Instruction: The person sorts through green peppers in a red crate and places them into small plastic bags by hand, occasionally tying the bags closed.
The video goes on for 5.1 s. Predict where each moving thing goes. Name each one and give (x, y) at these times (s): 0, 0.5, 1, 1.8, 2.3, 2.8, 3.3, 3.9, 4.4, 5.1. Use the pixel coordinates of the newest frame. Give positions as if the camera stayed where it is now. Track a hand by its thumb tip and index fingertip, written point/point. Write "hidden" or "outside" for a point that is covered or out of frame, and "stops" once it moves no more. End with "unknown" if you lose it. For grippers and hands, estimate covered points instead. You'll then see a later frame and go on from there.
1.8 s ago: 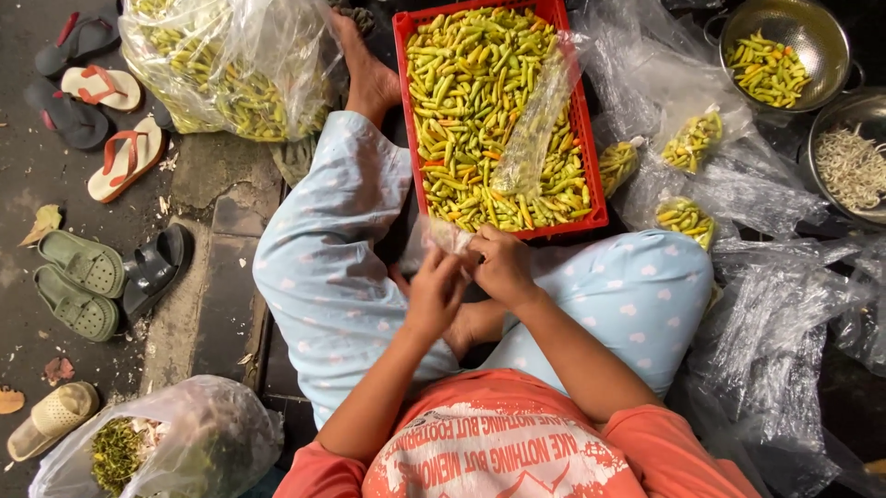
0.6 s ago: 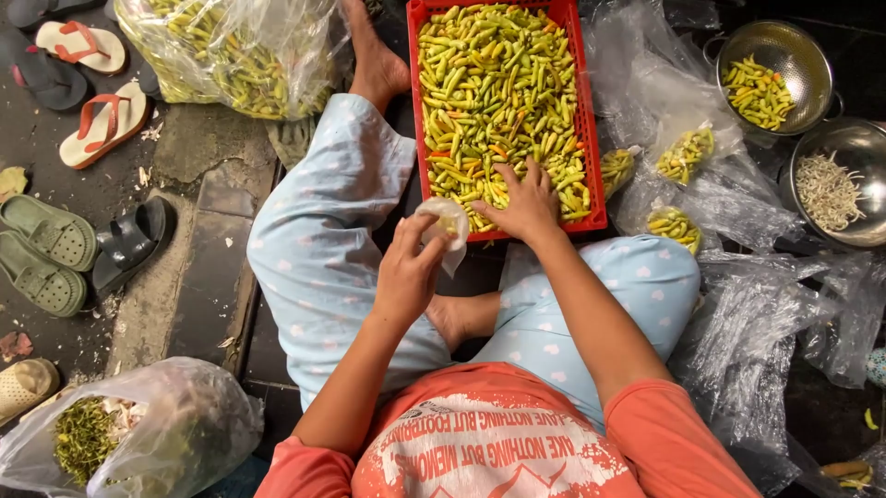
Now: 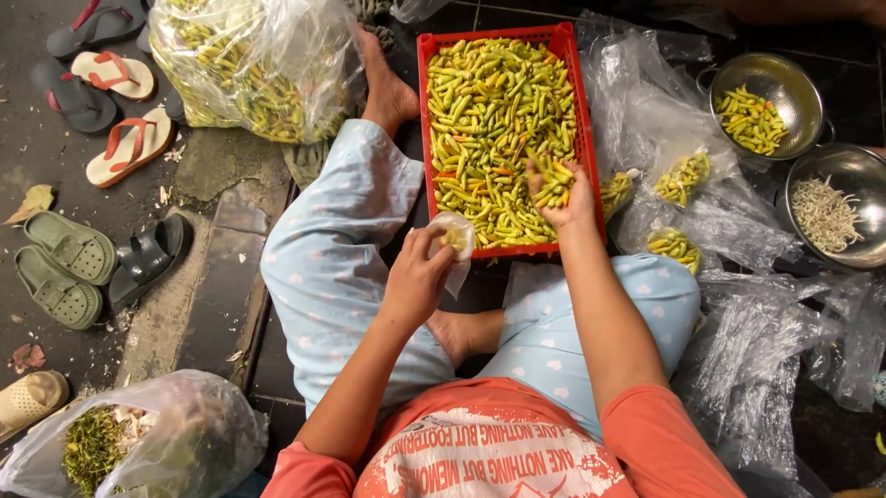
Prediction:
small clear plastic bag: (453, 243) (472, 229) (497, 224) (493, 194) (481, 182) (497, 155) (473, 161) (499, 173) (498, 161) (504, 174)
handful of green peppers: (552, 183) (539, 183) (510, 179) (502, 189) hidden hidden hidden hidden hidden hidden
handful of green peppers: hidden hidden hidden hidden hidden hidden (534, 178) (558, 143) (520, 147) (525, 162)
left hand: (455, 261)/(449, 255) (477, 243)/(470, 236) (506, 225)/(504, 222) (504, 220)/(502, 214) (487, 197)/(486, 197) (499, 176)/(494, 173) (485, 165)/(479, 166) (507, 197)/(507, 191) (512, 194)/(515, 195) (514, 205)/(516, 200)
right hand: (561, 159)/(545, 156) (552, 157)/(541, 163) (518, 141)/(515, 136) (496, 193)/(496, 171) (510, 183)/(520, 164) (482, 214)/(495, 178) (532, 150)/(532, 152) (572, 122)/(558, 113) (535, 115)/(535, 91) (513, 165)/(515, 148)

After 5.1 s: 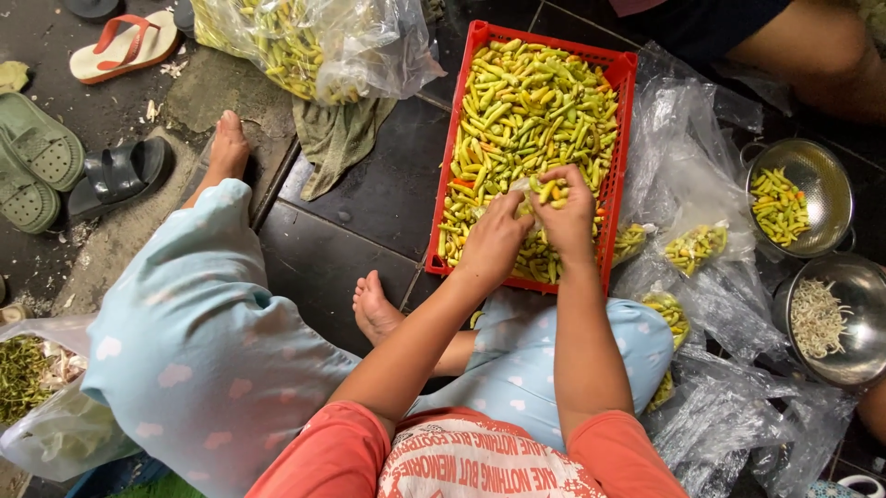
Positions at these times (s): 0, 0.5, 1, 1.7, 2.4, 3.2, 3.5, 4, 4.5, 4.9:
small clear plastic bag: (523, 198) (527, 196) (528, 195) (525, 199) (505, 173) (525, 188) (525, 190) (516, 185) (510, 187) (506, 192)
handful of green peppers: hidden hidden hidden hidden hidden (567, 202) (595, 185) (533, 183) (535, 188) (532, 194)
left hand: (524, 233)/(529, 228) (529, 236)/(531, 234) (537, 229)/(535, 230) (533, 225)/(535, 225) (510, 196)/(507, 193) (525, 214)/(525, 211) (527, 219)/(525, 217) (532, 223)/(533, 219) (536, 223)/(542, 218) (537, 226)/(538, 227)
right hand: (536, 193)/(544, 176) (564, 191)/(576, 167) (559, 175)/(550, 153) (534, 193)/(544, 170) (502, 220)/(514, 190) (591, 177)/(563, 167) (625, 162)/(597, 161) (543, 157)/(532, 157) (536, 204)/(532, 169) (548, 201)/(543, 175)

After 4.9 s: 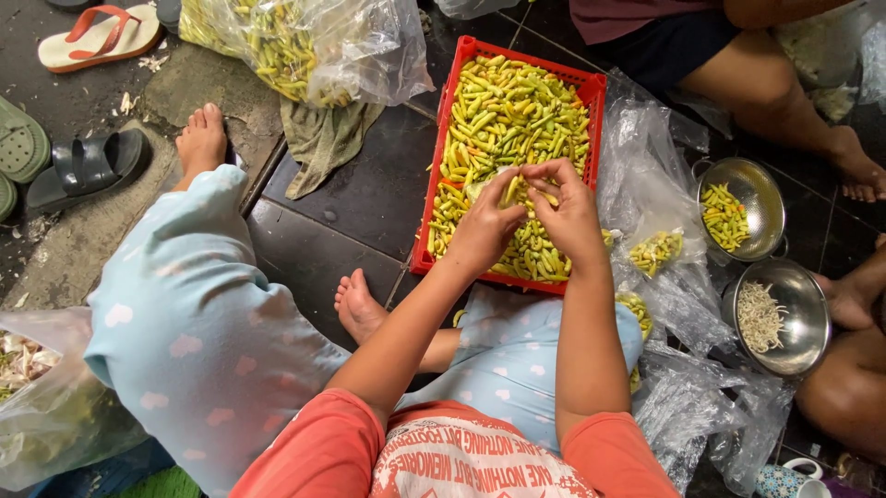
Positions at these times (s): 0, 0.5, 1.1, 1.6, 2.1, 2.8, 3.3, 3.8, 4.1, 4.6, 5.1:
small clear plastic bag: (496, 188) (504, 189) (507, 177) (492, 162) (486, 179) (498, 188) (489, 184) (495, 197) (504, 201) (500, 195) (506, 193)
handful of green peppers: hidden hidden hidden hidden (538, 213) (571, 172) (521, 185) (535, 196) (548, 199) (550, 190) (535, 188)
left hand: (524, 220)/(525, 221) (525, 223)/(525, 225) (512, 202)/(510, 205) (501, 185)/(491, 184) (498, 204)/(494, 203) (508, 217)/(510, 213) (516, 219)/(519, 221) (523, 233)/(521, 230) (517, 232)/(515, 231) (515, 231)/(517, 229) (511, 231)/(519, 223)
right hand: (535, 197)/(532, 172) (546, 186)/(551, 163) (535, 174)/(548, 159) (485, 217)/(504, 189) (543, 185)/(533, 183) (595, 152)/(576, 153) (545, 160)/(534, 158) (519, 201)/(529, 179) (539, 199)/(544, 182) (536, 190)/(542, 183) (518, 176)/(528, 173)

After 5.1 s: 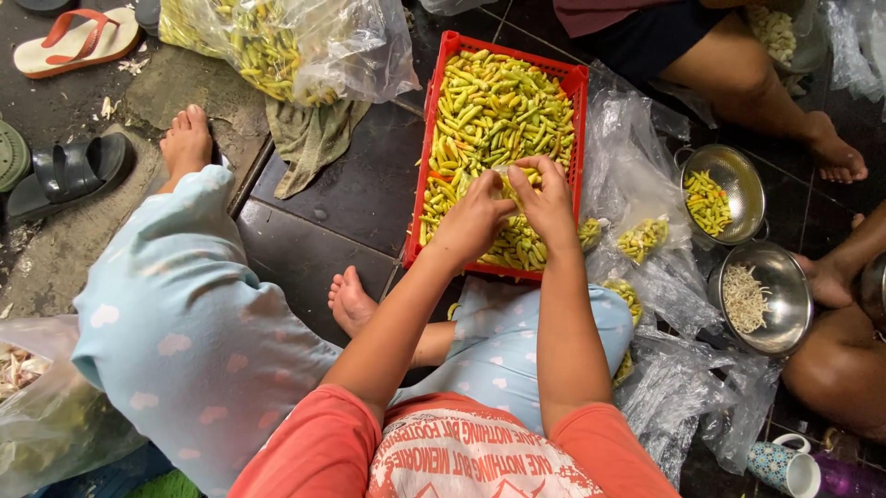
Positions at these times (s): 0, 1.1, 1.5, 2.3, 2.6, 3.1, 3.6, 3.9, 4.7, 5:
small clear plastic bag: (498, 185) (512, 189) (512, 188) (523, 263) (500, 273) (508, 223) (517, 183) (540, 169) (539, 232) (536, 222)
left hand: (504, 223)/(512, 215) (500, 214)/(499, 212) (507, 193)/(506, 194) (543, 263)/(549, 275) (547, 249)/(529, 260) (514, 224)/(502, 211) (523, 201)/(515, 212) (523, 225)/(529, 219) (539, 221)/(543, 214) (531, 211)/(537, 209)
right hand: (509, 168)/(519, 164) (529, 208)/(518, 189) (518, 197)/(515, 188) (581, 179)/(564, 188) (733, 163)/(724, 165) (552, 225)/(540, 236) (515, 230)/(515, 230) (527, 216)/(531, 221) (553, 196)/(547, 199) (542, 208)/(547, 202)

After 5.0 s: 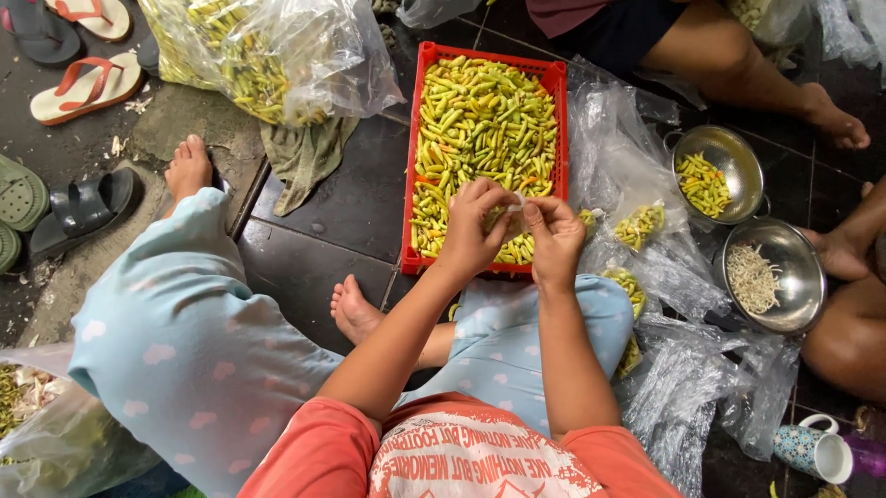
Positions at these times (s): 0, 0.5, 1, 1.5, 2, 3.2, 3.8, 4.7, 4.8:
small clear plastic bag: (514, 219) (521, 225) (502, 221) (513, 230) (514, 251) (616, 234) stops
red crate of green peppers: (487, 158) (487, 158) (487, 158) (487, 158) (487, 158) (409, 132) (415, 131) (439, 162) (445, 163)
left hand: (510, 209)/(516, 206) (513, 221)/(514, 210) (504, 205)/(508, 199) (519, 208)/(519, 204) (516, 206)/(517, 208) (464, 201)/(444, 187) (435, 219)/(420, 217) (408, 233)/(402, 237) (406, 232)/(400, 236)
right hand: (522, 205)/(527, 199) (517, 209)/(514, 207) (512, 211)/(508, 208) (527, 214)/(524, 210) (542, 200)/(522, 211) (430, 317)/(435, 296) (459, 277)/(457, 271) (441, 246)/(460, 239) (440, 248)/(460, 242)

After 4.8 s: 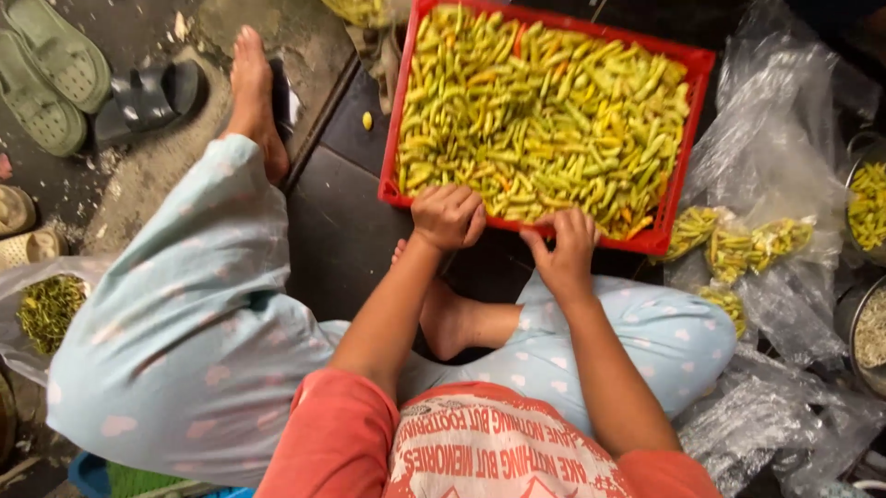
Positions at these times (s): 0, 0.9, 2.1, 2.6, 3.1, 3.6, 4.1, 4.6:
red crate of green peppers: (544, 122) (554, 82) (544, 53) (547, 67) (542, 69) (547, 67) (555, 63) (546, 76)
small clear plastic bag: hidden hidden (760, 302) (844, 338) (762, 346) (754, 290) (689, 284) (705, 289)
left hand: (484, 208)/(474, 209) (377, 137)/(380, 115) (546, 175)/(556, 131) (557, 179)/(547, 167) (559, 186)/(548, 161) (559, 187)/(552, 157) (559, 171)/(551, 151) (530, 181)/(533, 174)
right hand: (517, 232)/(542, 229) (468, 230)/(465, 232) (732, 302)/(748, 302) outside (836, 422)/(832, 419) (730, 355)/(743, 352) (656, 340)/(648, 332) (663, 340)/(663, 344)

